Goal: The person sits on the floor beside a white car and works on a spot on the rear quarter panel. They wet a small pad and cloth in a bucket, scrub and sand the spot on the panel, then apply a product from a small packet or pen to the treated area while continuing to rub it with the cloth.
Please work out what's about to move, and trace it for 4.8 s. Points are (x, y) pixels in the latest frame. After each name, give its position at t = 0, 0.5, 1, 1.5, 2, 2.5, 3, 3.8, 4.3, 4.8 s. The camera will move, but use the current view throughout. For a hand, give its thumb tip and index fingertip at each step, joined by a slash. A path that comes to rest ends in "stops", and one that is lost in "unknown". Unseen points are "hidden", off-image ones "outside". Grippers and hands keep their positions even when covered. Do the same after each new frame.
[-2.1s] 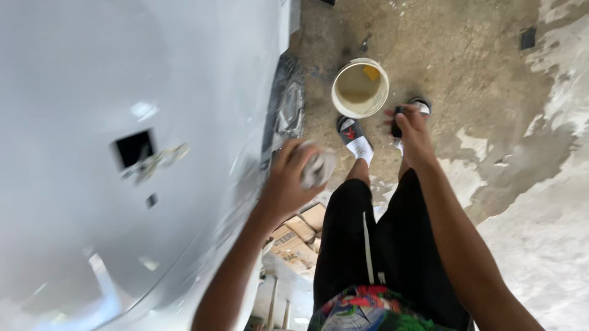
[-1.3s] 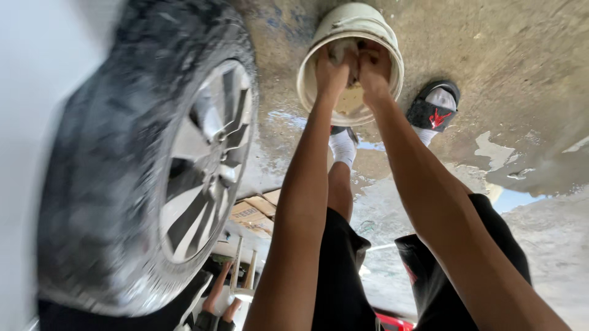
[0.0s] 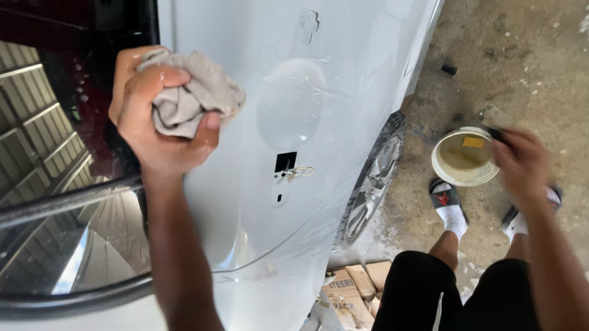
crumpled grey cloth: (193, 94) (206, 97) (227, 109) (230, 110) (240, 98) (238, 101) (239, 100) (242, 102) (240, 103) (238, 112)
black and yellow sanding pad: (497, 136) (289, 115) (321, 95) (319, 94) (348, 68) (348, 73) (348, 84) (331, 129) (321, 155) hidden
left hand: (228, 100)/(185, 66) (235, 120)/(202, 83) (251, 126)/(232, 99) (255, 126)/(239, 100) (253, 125)/(237, 93) (256, 125)/(240, 91) (255, 128)/(239, 91) (253, 132)/(236, 100) (257, 125)/(242, 96) (255, 131)/(240, 106)
right hand: (493, 147)/(494, 141) (302, 130)/(296, 120) (311, 118)/(305, 114) (334, 111)/(326, 107) (350, 96)/(347, 84) (346, 84)/(340, 82) (344, 91)/(343, 88) (342, 121)/(336, 123) (334, 144)/(318, 146) (327, 123)/(319, 126)

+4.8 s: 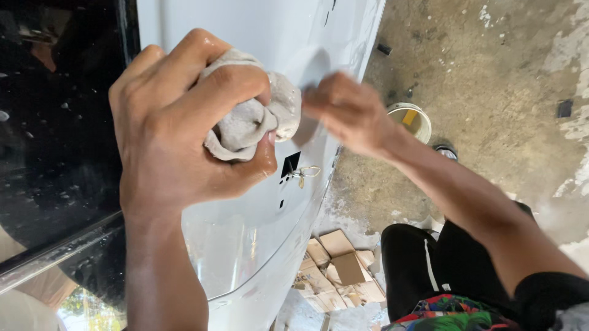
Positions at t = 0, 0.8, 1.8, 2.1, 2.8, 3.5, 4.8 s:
crumpled grey cloth: (248, 109) (235, 123) (224, 115) (226, 115) (214, 128) (229, 112) (220, 118)
black and yellow sanding pad: hidden hidden (294, 68) (281, 142) (272, 120) (279, 152) (276, 158)
left hand: (267, 130)/(257, 101) (254, 133)/(236, 111) (252, 122)/(227, 99) (248, 122)/(224, 100) (230, 137)/(215, 117) (252, 120)/(231, 92) (240, 130)/(227, 100)
right hand: (308, 109)/(303, 113) (288, 109)/(284, 112) (295, 91)/(295, 94) (281, 136)/(280, 144) (285, 116)/(281, 125) (274, 145)/(268, 148) (278, 148)/(270, 150)

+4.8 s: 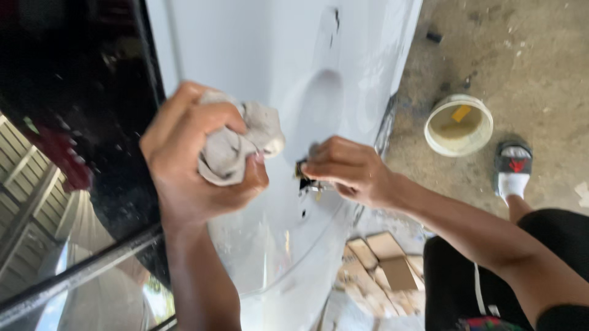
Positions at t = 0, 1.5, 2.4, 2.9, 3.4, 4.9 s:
crumpled grey cloth: (237, 138) (248, 136) (243, 131) (251, 126) (255, 123) (273, 118)
black and yellow sanding pad: (303, 166) (331, 140) (324, 88) (327, 123) (343, 121) (370, 96)
left hand: (257, 146)/(240, 123) (274, 146)/(250, 120) (263, 129)/(239, 124) (266, 130)/(244, 118) (269, 128)/(247, 115) (280, 128)/(258, 110)
right hand: (305, 156)/(296, 159) (348, 147)/(339, 151) (335, 115)/(327, 118) (322, 126)/(316, 126) (362, 140)/(351, 129) (360, 164)/(359, 109)

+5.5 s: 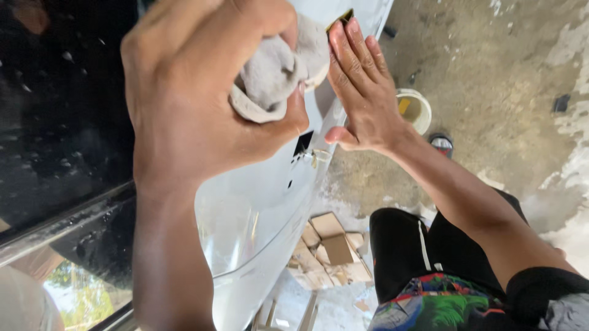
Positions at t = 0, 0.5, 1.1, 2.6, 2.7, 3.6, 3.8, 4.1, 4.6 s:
crumpled grey cloth: (279, 69) (280, 68) (274, 71) (285, 70) (283, 67) (267, 71) (264, 72) (259, 74) (240, 86)
black and yellow sanding pad: (341, 23) (315, 89) (332, 30) (336, 74) (334, 72) (320, 54) (316, 50) (311, 43) (292, 108)
left hand: (272, 86)/(278, 55) (271, 86)/(274, 54) (282, 85)/(279, 53) (282, 83)/(281, 55) (287, 83)/(281, 54) unknown
right hand: (325, 146)/(321, 68) (327, 155)/(318, 78) (320, 137)/(312, 67) (323, 141)/(324, 68) (321, 156)/(310, 87) (329, 163)/(316, 92) (323, 151)/(317, 75) (309, 165)/(304, 86) (290, 179)/(278, 104)

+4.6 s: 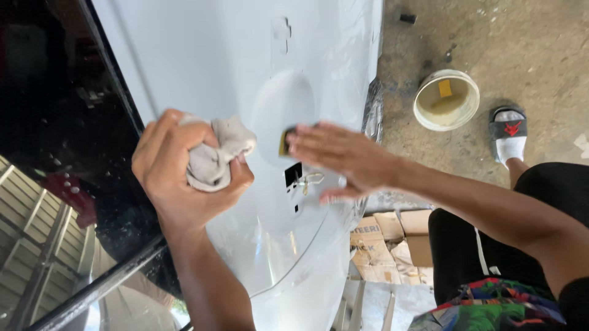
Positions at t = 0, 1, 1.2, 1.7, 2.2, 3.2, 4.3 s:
crumpled grey cloth: (217, 152) (202, 149) (204, 147) (203, 150) (204, 149) (208, 148) (214, 150)
black and yellow sanding pad: (290, 142) (298, 140) (282, 98) (298, 130) (273, 122) (283, 107) (305, 120)
left hand: (234, 155)/(209, 142) (223, 146)/(192, 145) (225, 144)/(195, 145) (226, 146)/(193, 142) (229, 144)/(195, 142) (234, 144)/(201, 140) (231, 149)/(203, 144)
right hand: (303, 203)/(277, 142) (302, 208)/(276, 146) (300, 200)/(277, 126) (302, 215)/(274, 151) (304, 211)/(274, 140) (306, 197)/(277, 137) (305, 197)/(281, 148)

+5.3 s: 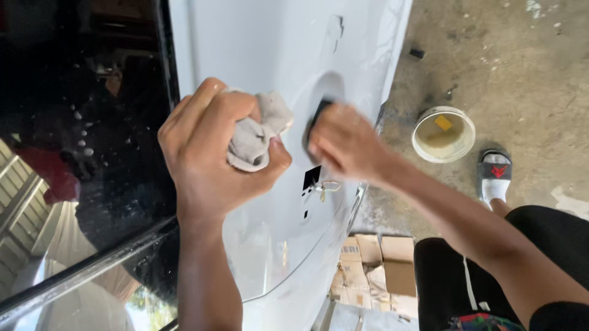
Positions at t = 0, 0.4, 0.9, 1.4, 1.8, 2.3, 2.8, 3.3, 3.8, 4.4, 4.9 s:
crumpled grey cloth: (256, 132) (255, 132) (255, 134) (255, 134) (258, 131) (255, 135) (251, 133) (261, 129) (263, 129) (268, 137) (269, 118)
black and yellow sanding pad: (319, 118) (326, 88) (317, 121) (303, 102) (304, 109) (311, 138) (316, 115) (312, 133) (303, 115) (321, 128) (313, 89)
left hand: (269, 131)/(249, 122) (268, 132)/(247, 119) (271, 131)/(251, 117) (270, 130)/(249, 120) (271, 129)/(252, 120) (268, 132)/(248, 120) (265, 130)/(245, 118) (272, 129)/(256, 114) (272, 128)/(257, 118) (283, 133)/(259, 126) (289, 116)/(261, 100)
right hand: (310, 141)/(316, 141) (306, 134)/(310, 132) (303, 141)/(307, 140) (295, 145)/(303, 143) (298, 150)/(304, 148) (301, 168)/(304, 163) (317, 129)/(317, 129) (310, 140)/(310, 142) (308, 135)/(309, 139) (312, 131)/(315, 128) (314, 126)/(314, 129)

